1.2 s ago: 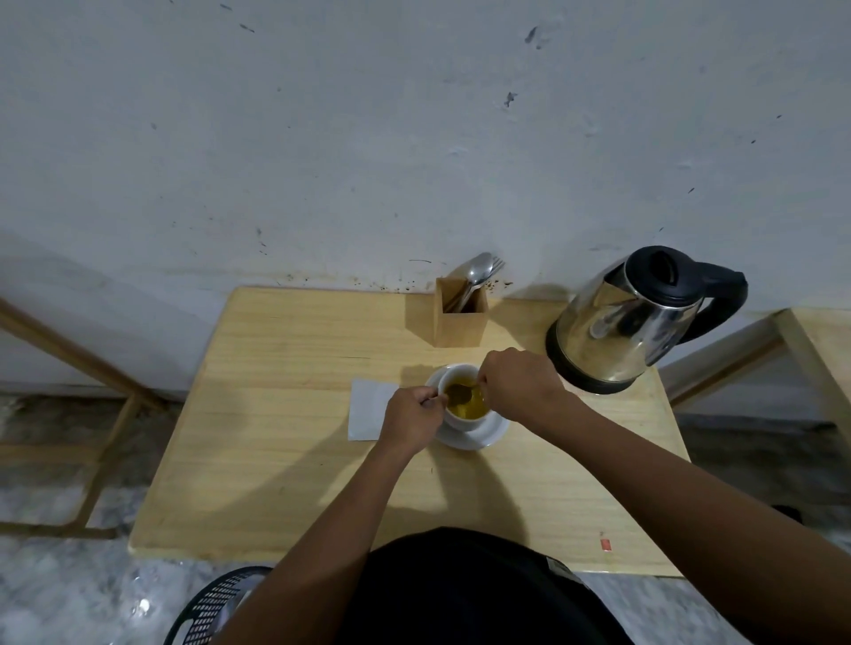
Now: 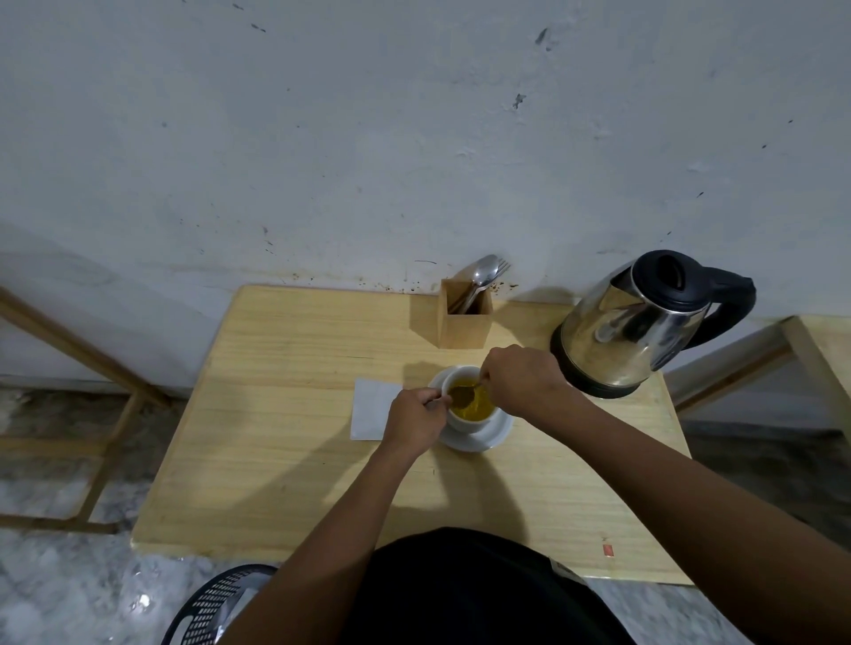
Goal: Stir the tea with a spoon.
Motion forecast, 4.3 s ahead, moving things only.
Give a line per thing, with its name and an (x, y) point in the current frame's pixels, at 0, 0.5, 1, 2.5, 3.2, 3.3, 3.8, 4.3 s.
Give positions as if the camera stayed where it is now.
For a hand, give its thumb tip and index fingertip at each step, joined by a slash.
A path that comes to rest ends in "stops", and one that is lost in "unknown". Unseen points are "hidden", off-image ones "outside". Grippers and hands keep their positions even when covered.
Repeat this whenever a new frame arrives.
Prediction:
metal teaspoon: (475, 387) (476, 394) (500, 390) (513, 401) (550, 416) (548, 414) (536, 414) (540, 415)
right hand: (490, 374)/(492, 371) (491, 382)/(497, 377) (521, 391)/(513, 392) (539, 434)/(529, 421) (566, 444)/(551, 451) (561, 441)/(549, 448) (545, 441)/(541, 447) (553, 443)/(548, 441)

